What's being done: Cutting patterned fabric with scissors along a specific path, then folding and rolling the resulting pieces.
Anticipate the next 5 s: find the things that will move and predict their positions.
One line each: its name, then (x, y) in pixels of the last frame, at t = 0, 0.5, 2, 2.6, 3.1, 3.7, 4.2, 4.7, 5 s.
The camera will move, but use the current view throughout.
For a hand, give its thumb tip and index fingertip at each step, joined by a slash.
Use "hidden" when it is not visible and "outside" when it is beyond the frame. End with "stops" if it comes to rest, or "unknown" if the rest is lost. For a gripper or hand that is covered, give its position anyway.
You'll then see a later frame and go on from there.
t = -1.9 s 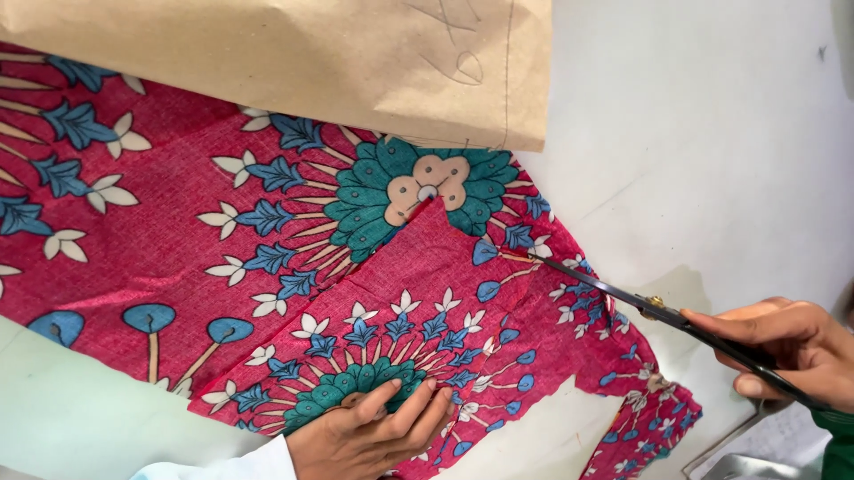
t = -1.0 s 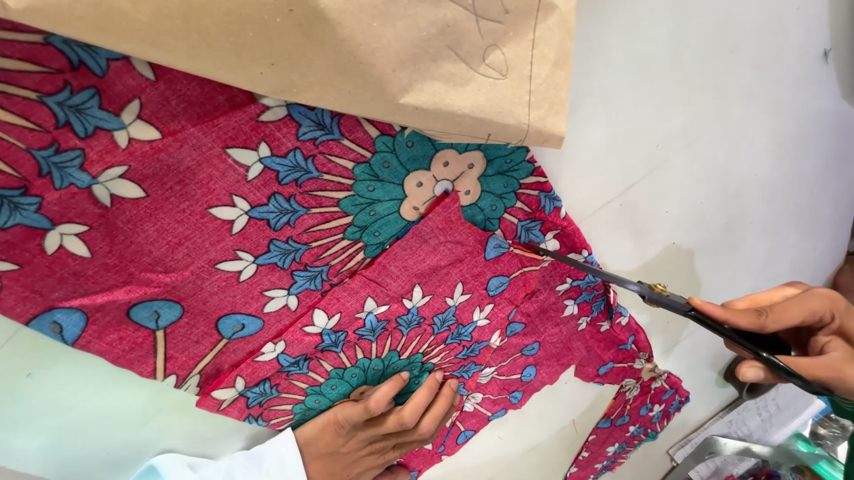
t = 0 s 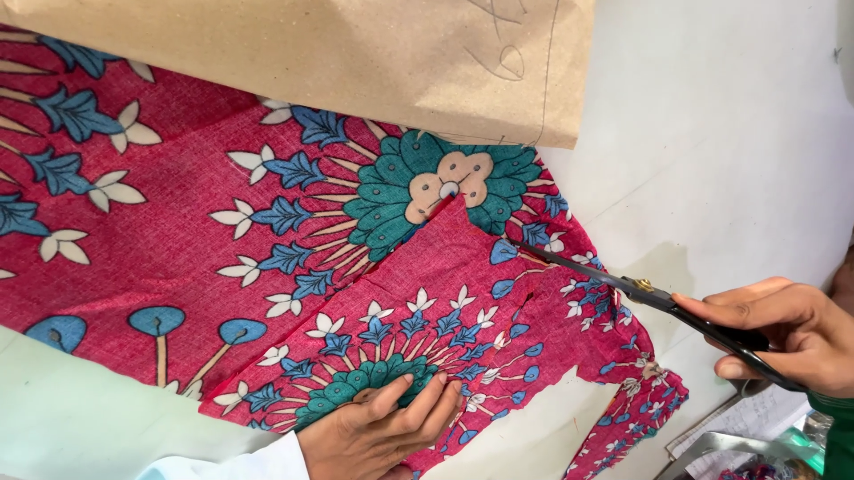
black tailor's scissors: (650, 295) (634, 292) (616, 290) (605, 322) (570, 334) (517, 346) (493, 343) (493, 334) (496, 333)
left hand: (426, 450)/(461, 399) (423, 472)/(458, 400) (417, 474)/(454, 399) outside/(448, 395) (411, 303)/(441, 302) (371, 234)/(415, 216) (356, 207)/(415, 212) (362, 202)/(408, 208) (359, 198)/(410, 205)
right hand: (711, 374)/(673, 298) (696, 371)/(658, 295) (670, 367)/(638, 294) (656, 417)/(633, 330) (606, 439)/(596, 341) (515, 442)/(538, 360) (480, 430)/(511, 362) (480, 420)/(510, 352) (484, 414)/(515, 349)

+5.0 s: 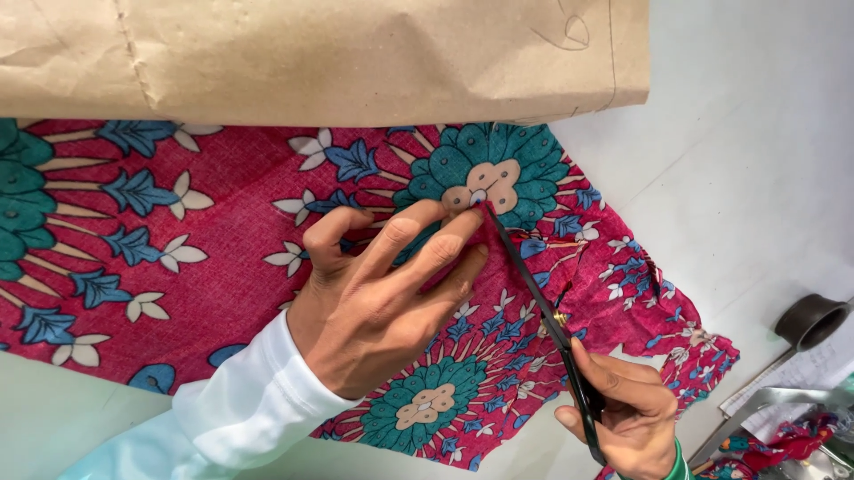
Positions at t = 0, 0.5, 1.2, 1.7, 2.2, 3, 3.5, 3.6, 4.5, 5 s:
black tailor's scissors: (556, 329) (572, 328) (586, 335) hidden hidden (211, 474) outside (212, 471) (236, 464) (266, 435)
left hand: (436, 244)/(482, 242) (453, 242)/(482, 232) (448, 273)/(467, 266) (496, 305)/(489, 298) (203, 445)/(163, 399) (170, 415)/(171, 367) (163, 411)/(173, 371) (162, 409)/(172, 370) (152, 408)/(165, 378) (151, 409)/(164, 374)
right hand: (555, 409)/(578, 343) (568, 402)/(594, 340) (613, 441)/(607, 355) unknown

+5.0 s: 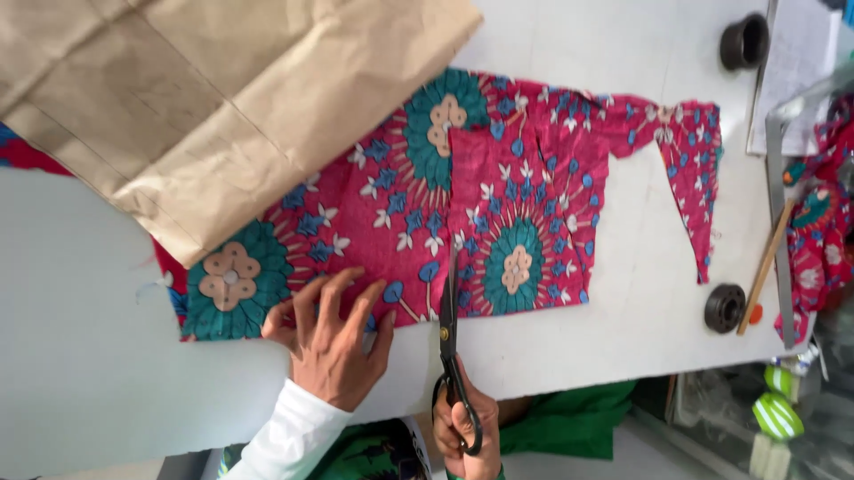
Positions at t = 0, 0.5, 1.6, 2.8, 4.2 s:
black tailor's scissors: (450, 340) (445, 309) (455, 232) (481, 240) outside
small pink floral fabric panel: (510, 229) (510, 229) (510, 229) (510, 229) (522, 299)
left hand: (386, 308)/(381, 282) (385, 305)/(383, 281) (383, 302)/(380, 279) (376, 296)/(368, 263) (518, 438)/(496, 429)
right hand: (456, 402)/(452, 355) (453, 382)/(454, 334) (468, 329)/(459, 332) (457, 308)/(461, 262) (582, 444)/(582, 399)

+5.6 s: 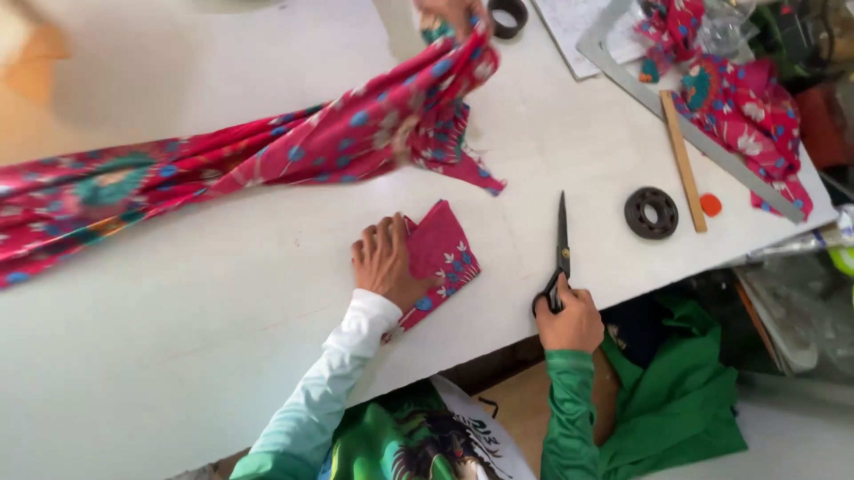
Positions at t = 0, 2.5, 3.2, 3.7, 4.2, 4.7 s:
black tailor's scissors: (562, 259) (613, 187) stops
small pink floral fabric panel: (438, 264) (762, 89) (346, 197) outside (302, 437) (254, 353)
large pink floral fabric: (247, 157) outside (443, 59) (429, 268) (392, 256) (343, 217)
left hand: (437, 283)/(402, 220) outside (279, 315)/(282, 305) outside/(322, 479) (251, 389)/(251, 390) (231, 318)/(211, 313)

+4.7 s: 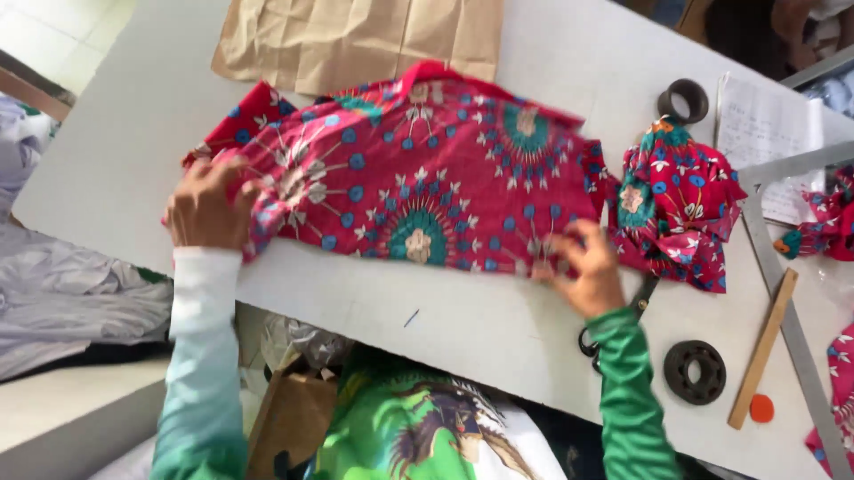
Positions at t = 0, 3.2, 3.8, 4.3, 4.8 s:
small pink floral fabric panel: (256, 229) (89, 206) (109, 228) (409, 282) (434, 201)
large pink floral fabric: (407, 180) (396, 172) (401, 184) (443, 155) (443, 155)
left hand: (261, 188)/(249, 171) (116, 149)/(118, 183) (144, 178)/(114, 148) (437, 266)/(471, 228) (418, 184)/(425, 124)
right hand: (539, 262)/(553, 233) (622, 335)/(632, 323) (546, 335)/(537, 314) (449, 259)/(452, 249) (567, 272)/(584, 264)

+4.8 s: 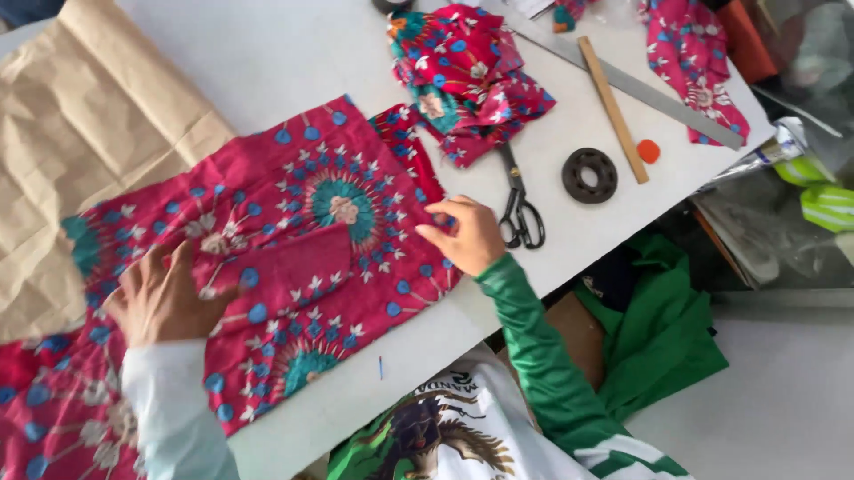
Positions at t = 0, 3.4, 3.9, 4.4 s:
small pink floral fabric panel: (283, 273) hidden (311, 274) (311, 274)
second large pink floral fabric: hidden (0, 380) (118, 289) (125, 388)
right hand: (423, 229)/(427, 209) (24, 308)/outside (357, 6)/(351, 25) (505, 192)/(474, 175)

